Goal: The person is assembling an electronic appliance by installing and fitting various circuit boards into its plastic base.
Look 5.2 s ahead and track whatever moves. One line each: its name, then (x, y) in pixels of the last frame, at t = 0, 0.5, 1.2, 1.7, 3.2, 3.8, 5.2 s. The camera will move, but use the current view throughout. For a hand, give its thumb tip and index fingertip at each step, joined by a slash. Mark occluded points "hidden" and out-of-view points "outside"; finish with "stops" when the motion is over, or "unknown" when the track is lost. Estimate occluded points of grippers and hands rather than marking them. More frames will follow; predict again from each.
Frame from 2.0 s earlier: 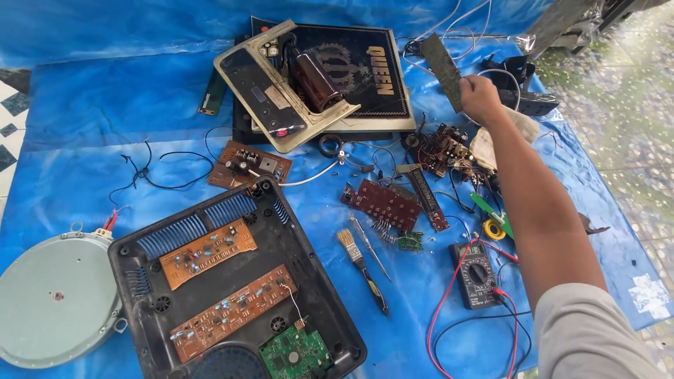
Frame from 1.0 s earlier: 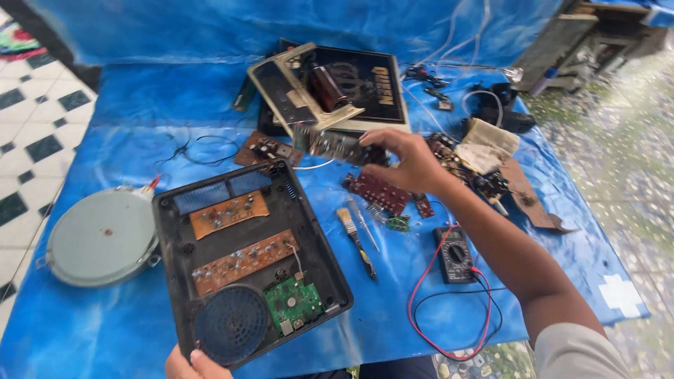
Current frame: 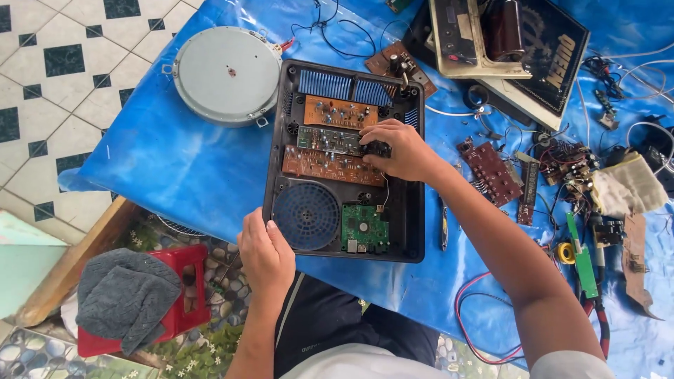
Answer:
long dark green circuit board: (337, 142) (338, 141) (337, 139) (342, 141) (348, 138) (347, 138) (353, 105)
right hand: (364, 159)/(360, 143) (366, 155)/(359, 143) (369, 152)/(361, 145) (378, 148)/(369, 140) (393, 153)/(391, 130) (394, 151)/(392, 128) (385, 149)/(385, 116)

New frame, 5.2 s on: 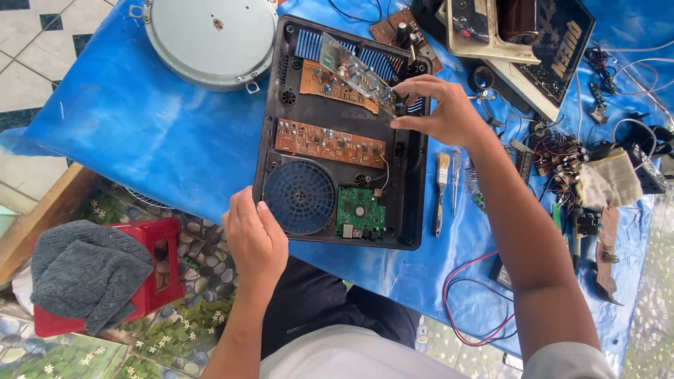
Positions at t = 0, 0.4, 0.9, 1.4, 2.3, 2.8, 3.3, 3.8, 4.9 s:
long dark green circuit board: (360, 76) (346, 104) (340, 111) (302, 108) (299, 109) (298, 111) (296, 109) (296, 108) (302, 109)
right hand: (391, 128)/(394, 91) (384, 139)/(387, 108) (353, 126)/(347, 94) (310, 119)/(306, 101) (302, 112)/(297, 98) (306, 111)/(301, 98) (306, 109)/(303, 99) (304, 108)/(300, 97) (302, 114)/(297, 93)

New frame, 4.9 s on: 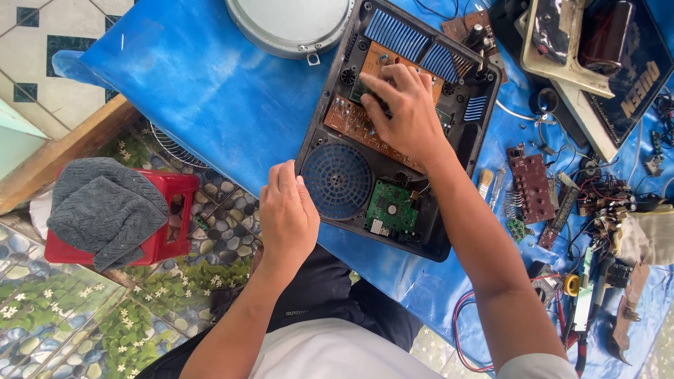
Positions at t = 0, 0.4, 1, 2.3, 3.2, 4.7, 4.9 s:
long dark green circuit board: (364, 93) (386, 100) (392, 102) (390, 104) (394, 106) (397, 111) (398, 110)
right hand: (363, 98)/(363, 75) (374, 103)/(377, 83) (400, 112)/(399, 94) (397, 111)/(400, 97) (412, 104)/(406, 90) (443, 127)/(441, 124) (443, 126)/(441, 124)

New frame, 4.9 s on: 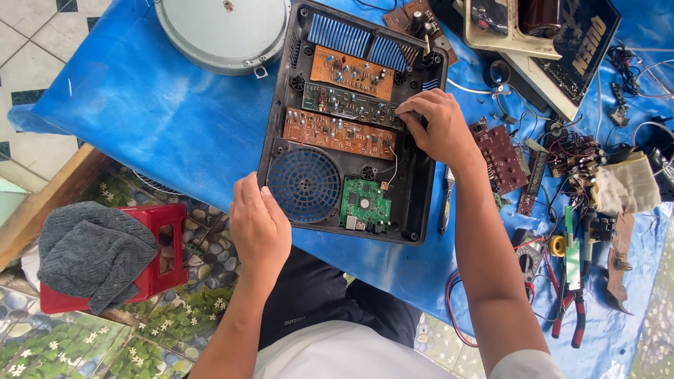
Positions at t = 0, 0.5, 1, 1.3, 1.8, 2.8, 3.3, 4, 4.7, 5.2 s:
thin white wire: (395, 166) (395, 166) (395, 166) (395, 166) (395, 166) (396, 174) (396, 179) (398, 179) (386, 179) (385, 182)
left hand: (259, 189)/(260, 174) (259, 189)/(258, 175) (259, 190)/(260, 175) (257, 191)/(258, 176) (258, 191)/(259, 176) (309, 167)/(311, 136) (308, 166)/(325, 141) (321, 161)/(330, 144) (380, 179)/(382, 180) (378, 180)/(382, 182)
right hand: (398, 115)/(396, 113) (399, 116)/(397, 113) (384, 151)/(380, 144) (385, 152)/(381, 146) (389, 148)/(383, 141) (394, 153)/(396, 152) (392, 160)/(397, 162) (398, 156)/(400, 162) (394, 177)/(394, 184) (390, 182)/(391, 188)

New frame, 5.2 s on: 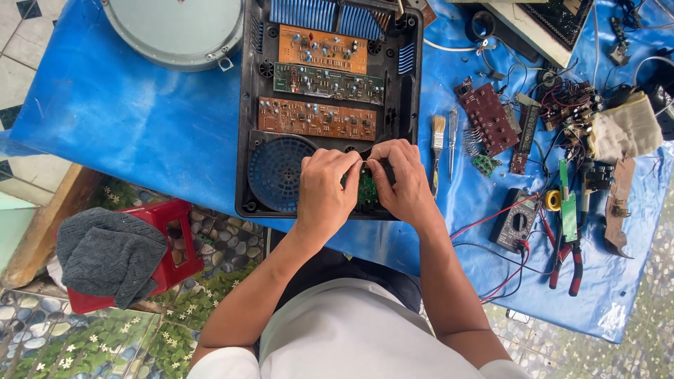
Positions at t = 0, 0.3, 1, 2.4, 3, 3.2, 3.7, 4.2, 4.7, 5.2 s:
thin white wire: (364, 161) (371, 153) (363, 160) (380, 156) (382, 154) stops
left hand: (357, 160)/(361, 161) (327, 152)/(336, 151) (360, 163)/(368, 170) (323, 154)/(318, 135) (318, 150)/(318, 132) (316, 154)/(319, 133) stops
right hand: (369, 160)/(371, 166) (379, 153)/(379, 159) (368, 161)/(366, 162) (386, 130)/(387, 132) (390, 129)/(384, 130) (391, 129)/(384, 129) (391, 128)/(386, 127) (387, 126)/(383, 127) (391, 130)/(387, 128) (387, 127)/(383, 128)

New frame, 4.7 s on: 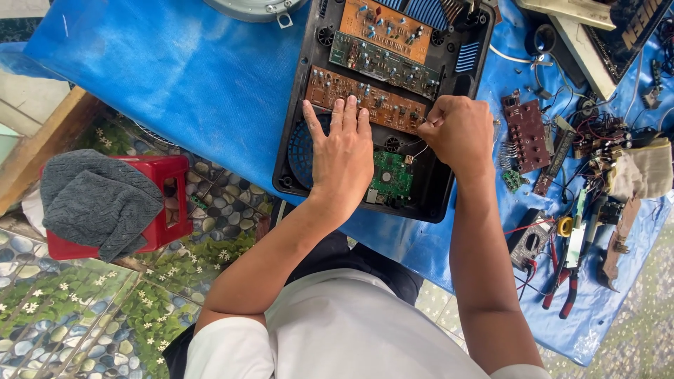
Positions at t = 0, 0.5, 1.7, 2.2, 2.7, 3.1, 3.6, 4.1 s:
right hand: (434, 128)/(430, 125) (431, 124)/(428, 124) (430, 124)/(426, 122) (428, 122)/(425, 121) (429, 120)/(427, 122) (428, 119)/(426, 119) (431, 117)/(425, 117) (430, 119)/(422, 110)

